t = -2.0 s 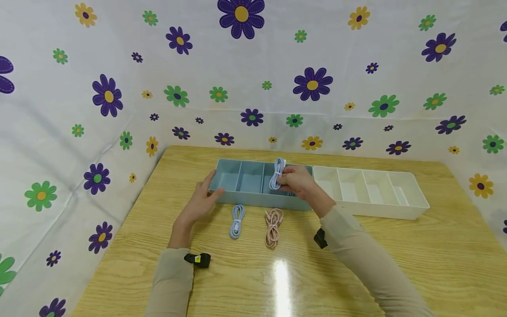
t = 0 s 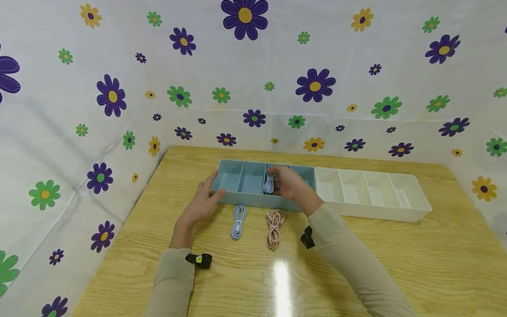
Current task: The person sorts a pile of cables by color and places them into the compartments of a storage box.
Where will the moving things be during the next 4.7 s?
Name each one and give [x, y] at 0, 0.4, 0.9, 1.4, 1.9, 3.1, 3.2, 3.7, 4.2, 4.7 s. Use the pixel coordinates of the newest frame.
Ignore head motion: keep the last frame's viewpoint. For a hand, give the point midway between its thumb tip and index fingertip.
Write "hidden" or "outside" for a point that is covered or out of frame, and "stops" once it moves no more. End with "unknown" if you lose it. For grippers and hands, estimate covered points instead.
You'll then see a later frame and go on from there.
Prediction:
right hand: [260, 169] [261, 168] [264, 164] [263, 166] [267, 162] [283, 160] unknown

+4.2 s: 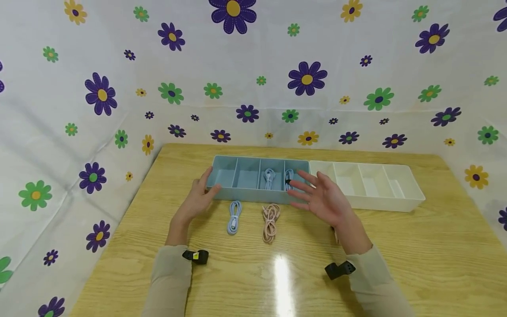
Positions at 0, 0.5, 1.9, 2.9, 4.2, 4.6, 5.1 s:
right hand: [296, 171] [298, 173] [296, 179] [271, 187] [234, 196] [230, 197] [225, 208]

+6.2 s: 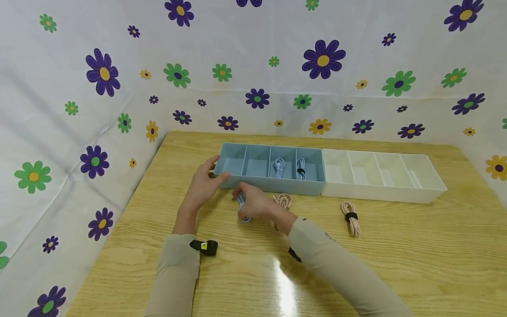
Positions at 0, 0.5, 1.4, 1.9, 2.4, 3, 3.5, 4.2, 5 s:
coiled light blue cable: [242, 207] [242, 205] [257, 191] [256, 183] [260, 173] [261, 162] [262, 162] [256, 160] [250, 161]
right hand: [231, 202] [232, 199] [246, 189] [247, 182] [250, 171] [249, 161] [253, 160] [249, 154] [244, 155]

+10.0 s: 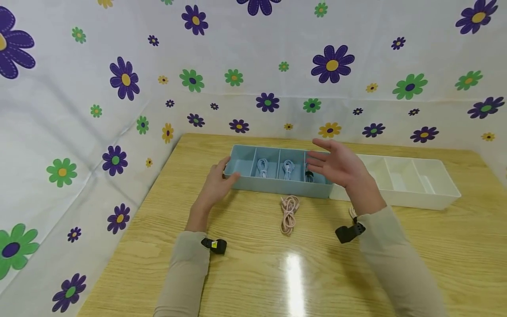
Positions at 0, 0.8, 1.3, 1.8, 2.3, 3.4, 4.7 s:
right hand: [304, 142] [321, 162] [325, 172] [332, 186] [334, 195] [335, 207] [336, 212]

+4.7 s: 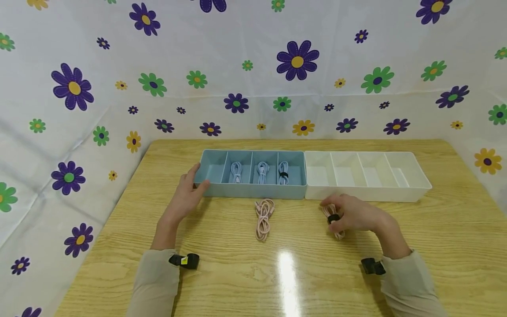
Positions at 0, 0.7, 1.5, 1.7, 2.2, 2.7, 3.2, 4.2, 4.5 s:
pink cable with black strap: [334, 219] [325, 214] [341, 178] [341, 176] [342, 173] [340, 170] [342, 170] [327, 163] [322, 164]
right hand: [311, 213] [306, 206] [328, 168] [330, 167] [331, 165] [330, 162] [333, 161] [317, 155] [312, 155]

